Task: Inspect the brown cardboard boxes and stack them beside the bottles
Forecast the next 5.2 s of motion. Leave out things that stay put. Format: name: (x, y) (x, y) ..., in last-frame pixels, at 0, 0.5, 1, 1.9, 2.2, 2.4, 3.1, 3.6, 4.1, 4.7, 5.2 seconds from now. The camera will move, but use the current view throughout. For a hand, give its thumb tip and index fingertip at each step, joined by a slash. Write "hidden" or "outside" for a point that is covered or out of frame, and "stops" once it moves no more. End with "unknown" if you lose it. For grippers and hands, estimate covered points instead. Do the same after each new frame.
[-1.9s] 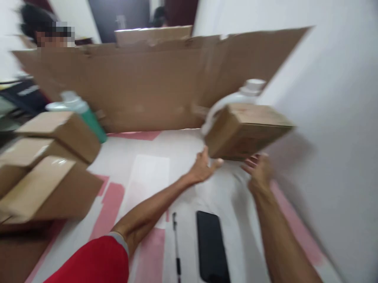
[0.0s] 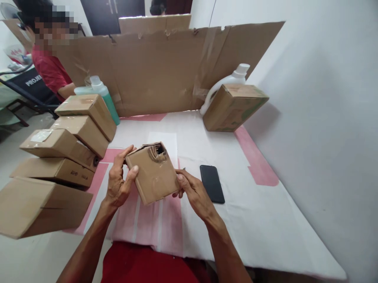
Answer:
small cardboard box with torn corner: (153, 173) (165, 196) (167, 209) (175, 211) (175, 212) (167, 208) (174, 207) (172, 205) (174, 205) (180, 206) (181, 211)
clear pen with black grip: (185, 172) (185, 172) (185, 172) (185, 172) (185, 172) (185, 172) (197, 175) (233, 195) (266, 196) (190, 194) (190, 194)
left hand: (136, 166)/(132, 148) (145, 179)/(147, 163) (170, 183)/(173, 174) (174, 184)/(177, 181) (170, 183)/(174, 174) (160, 184)/(167, 171) (158, 184)/(172, 174) (158, 185)/(172, 175) (157, 183)/(171, 174) (158, 181)/(170, 172) (158, 184)/(172, 176)
right hand: (178, 174)/(169, 173) (179, 170)/(174, 159) (178, 185)/(174, 173) (184, 185)/(178, 187) (181, 181)/(177, 176) (201, 181)/(198, 169) (192, 187)/(193, 192) (190, 187)/(189, 184) (217, 190)/(215, 191) (209, 192)/(214, 191) (204, 185)/(207, 183)

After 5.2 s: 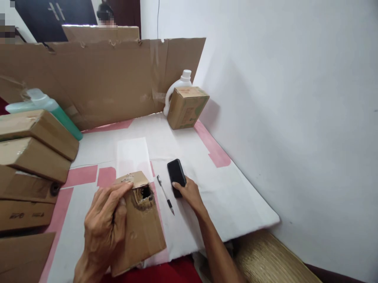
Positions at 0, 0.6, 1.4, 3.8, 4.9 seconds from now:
small cardboard box with torn corner: hidden hidden hidden (110, 221) (194, 120)
black smartphone: (177, 178) (174, 234) (152, 242) (181, 183) (181, 183)
left hand: (121, 200)/(133, 186) (121, 202)/(132, 189) (121, 204)/(132, 193) (67, 237)/(85, 209) (185, 142)/(175, 134)
right hand: (176, 183)/(179, 180) (203, 212)/(152, 243) (168, 217)/(130, 244) (162, 191)/(154, 182) (205, 129)/(196, 129)

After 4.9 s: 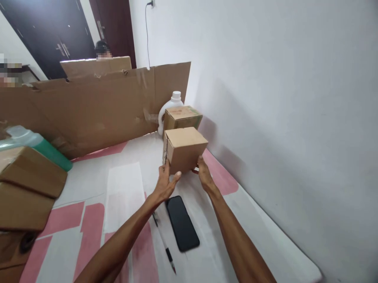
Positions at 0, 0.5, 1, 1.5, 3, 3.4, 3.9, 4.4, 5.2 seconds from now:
small cardboard box with torn corner: (184, 149) (193, 140) (186, 152) stops
large cardboard box with blackened corner hole: outside outside outside outside (115, 200) (126, 212) (128, 239) (127, 254) (115, 278)
left hand: (179, 172)/(169, 159) (192, 161)/(182, 151) outside outside (108, 251)/(95, 217) (93, 252)/(85, 211) (101, 242)/(96, 211) (95, 240)/(100, 220) (90, 270)/(96, 222)
right hand: (200, 155)/(191, 153) (207, 143)/(201, 146) (135, 205)/(137, 204) outside unknown

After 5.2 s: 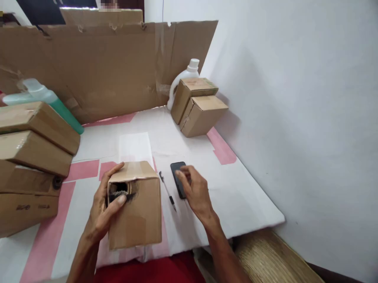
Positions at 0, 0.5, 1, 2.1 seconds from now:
clear pen with black grip: (168, 191) (177, 183) (181, 184) (206, 155)
left hand: (124, 192)/(121, 166) (129, 196)/(124, 167) (130, 194)/(115, 165) (131, 201)/(113, 169)
right hand: (175, 172)/(176, 171) (171, 185)/(175, 191) (161, 180)/(152, 178) (177, 158)/(177, 164)

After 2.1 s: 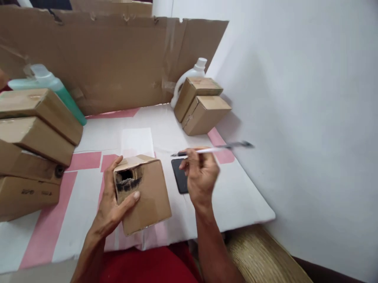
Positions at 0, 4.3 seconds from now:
large cardboard box with blackened corner hole: (143, 193) (137, 170)
left hand: (138, 189)/(120, 159) (115, 171)/(122, 167)
right hand: (184, 151)/(183, 157) (146, 185)/(145, 174)

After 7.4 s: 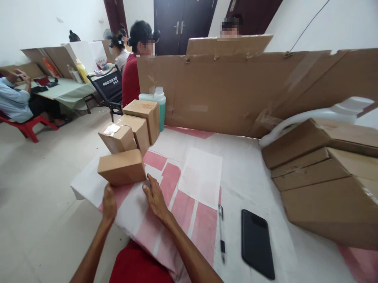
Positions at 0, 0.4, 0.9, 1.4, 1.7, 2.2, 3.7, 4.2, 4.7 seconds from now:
flat cardboard box with dark ring mark: (122, 167) (184, 176) (231, 188) (222, 178) (211, 188) (207, 217) (209, 218) (211, 216) (214, 220)
clear pen with black grip: (222, 233) (222, 233) (222, 233) (222, 233) (222, 233) (222, 233) (270, 216) (277, 200) (246, 200)
left hand: (111, 188)/(115, 179) (178, 231)/(172, 204) (222, 216)/(223, 179) (194, 169)/(190, 147) (186, 178)/(183, 160) (182, 194)/(179, 182) (189, 201)/(181, 177) stops
right hand: (145, 185)/(148, 174) (193, 177)/(187, 174) (240, 198)/(214, 191) (221, 181)/(222, 171) (223, 181)/(210, 184) (216, 198)/(217, 196) (225, 198)/(220, 198) (240, 192)/(239, 197) (228, 205)/(231, 206)

